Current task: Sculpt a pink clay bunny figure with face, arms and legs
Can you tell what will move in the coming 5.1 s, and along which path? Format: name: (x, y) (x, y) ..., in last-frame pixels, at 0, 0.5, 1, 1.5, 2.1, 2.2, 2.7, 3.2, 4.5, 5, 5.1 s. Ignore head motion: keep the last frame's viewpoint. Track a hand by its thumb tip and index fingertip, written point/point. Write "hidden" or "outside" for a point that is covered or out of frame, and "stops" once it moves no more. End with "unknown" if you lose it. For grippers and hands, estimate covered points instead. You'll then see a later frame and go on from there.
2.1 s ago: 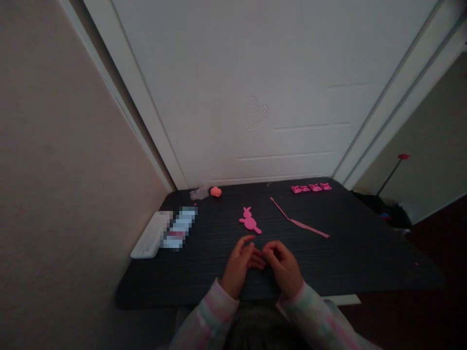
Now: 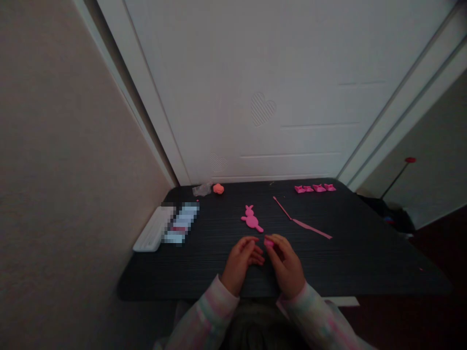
small pink clay lump: (269, 244) (268, 250) (271, 246) (273, 249) (277, 244) (273, 248) (270, 245) (266, 246) (258, 243) stops
left hand: (255, 240)/(258, 241) (255, 241)/(258, 241) (255, 240)/(258, 241) (255, 240)/(258, 241) (256, 241)/(258, 241) (256, 241)/(258, 241) (255, 241)/(258, 241) (263, 247)/(262, 244) stops
right hand: (268, 245)/(264, 241) (270, 247)/(265, 247) (268, 246)/(264, 244) (272, 247)/(264, 244) (271, 247)/(273, 237) (266, 250)/(272, 246) (270, 247)/(266, 244) (269, 246)/(270, 240) (261, 253)/(262, 240) stops

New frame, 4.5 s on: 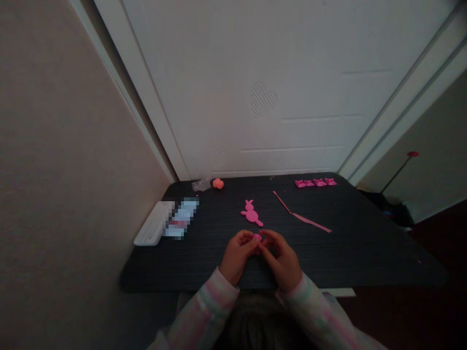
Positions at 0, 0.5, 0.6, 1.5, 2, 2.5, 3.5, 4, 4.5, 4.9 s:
right hand: (261, 247)/(261, 234) (262, 246)/(262, 239) (260, 246)/(260, 237) (258, 247)/(255, 241) (259, 248)/(257, 248) (259, 247)/(262, 239) (263, 241)/(261, 243) stops

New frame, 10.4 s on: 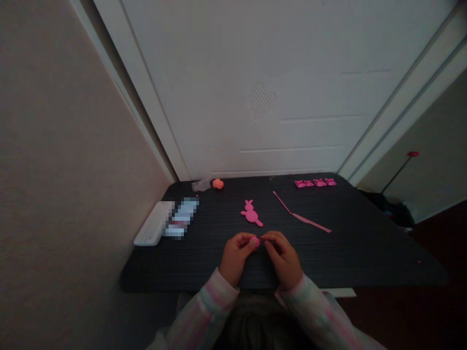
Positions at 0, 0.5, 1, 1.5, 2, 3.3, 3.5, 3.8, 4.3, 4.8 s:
small pink clay lump: (254, 241) (252, 240) (252, 239) (258, 245) (258, 245) (257, 245) (260, 242) (265, 244) stops
pink plastic clay knife: (312, 223) (312, 223) (312, 223) (312, 223) (312, 223) (312, 223) (312, 223) (312, 223) (311, 224) (280, 246)
left hand: (259, 241)/(257, 239) (259, 242)/(254, 239) (257, 240)/(253, 237) (261, 244)/(252, 236) (260, 243)/(253, 233) (261, 245)/(255, 237) (252, 236)/(255, 237) (260, 250)/(262, 240) (263, 251)/(264, 250) (263, 251)/(264, 250)
right hand: (267, 242)/(261, 241) (267, 242)/(262, 241) (267, 242)/(262, 240) (255, 250)/(252, 238) (256, 249)/(254, 236) (255, 249)/(253, 244) (260, 246)/(257, 239) (267, 250)/(263, 241) (312, 226)/(311, 224) (287, 250)/(281, 243)

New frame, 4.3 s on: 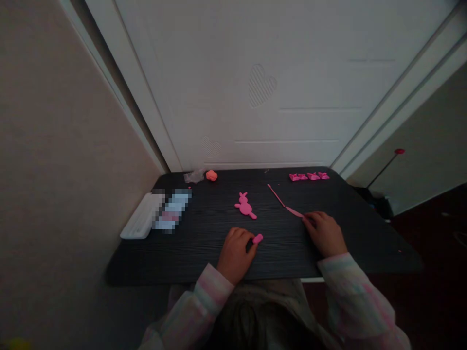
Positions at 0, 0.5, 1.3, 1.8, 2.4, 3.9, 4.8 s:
pink plastic clay knife: (304, 217) (274, 239) (268, 245) (268, 246) (269, 250) (298, 237) (306, 231)
right hand: (304, 218)/(303, 217) (280, 242)/(274, 235) (271, 252)/(261, 243) (270, 253)/(260, 245) (270, 254)/(261, 246) (296, 241)/(292, 234) (259, 241)/(255, 235)

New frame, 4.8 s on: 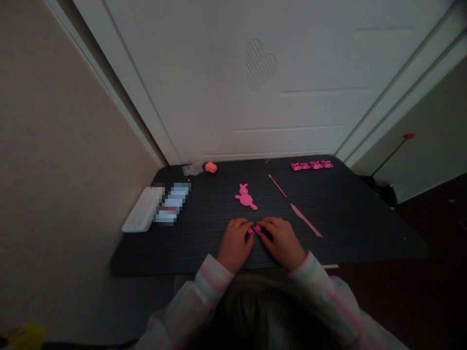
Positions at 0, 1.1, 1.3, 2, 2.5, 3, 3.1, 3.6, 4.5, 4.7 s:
small pink clay lump: (250, 230) (249, 233) (250, 234) (246, 219) (250, 220) (254, 224) (255, 226) (253, 224) (256, 221) (257, 227)
small pink clay chunk: (258, 228) (277, 217) stops
left hand: (251, 233)/(256, 226) (257, 236)/(255, 230) (257, 237)/(255, 238) (247, 217)/(244, 209) (247, 220)/(250, 215) (240, 215)/(242, 215) stops
right hand: (260, 232)/(256, 227) (277, 219)/(278, 214) (279, 218)/(281, 210) (248, 225)/(243, 217) (250, 223)/(251, 224) (256, 222)/(250, 226) (258, 221)/(250, 228) (253, 223)/(251, 223) (258, 221)/(252, 218) (248, 228)/(255, 228)

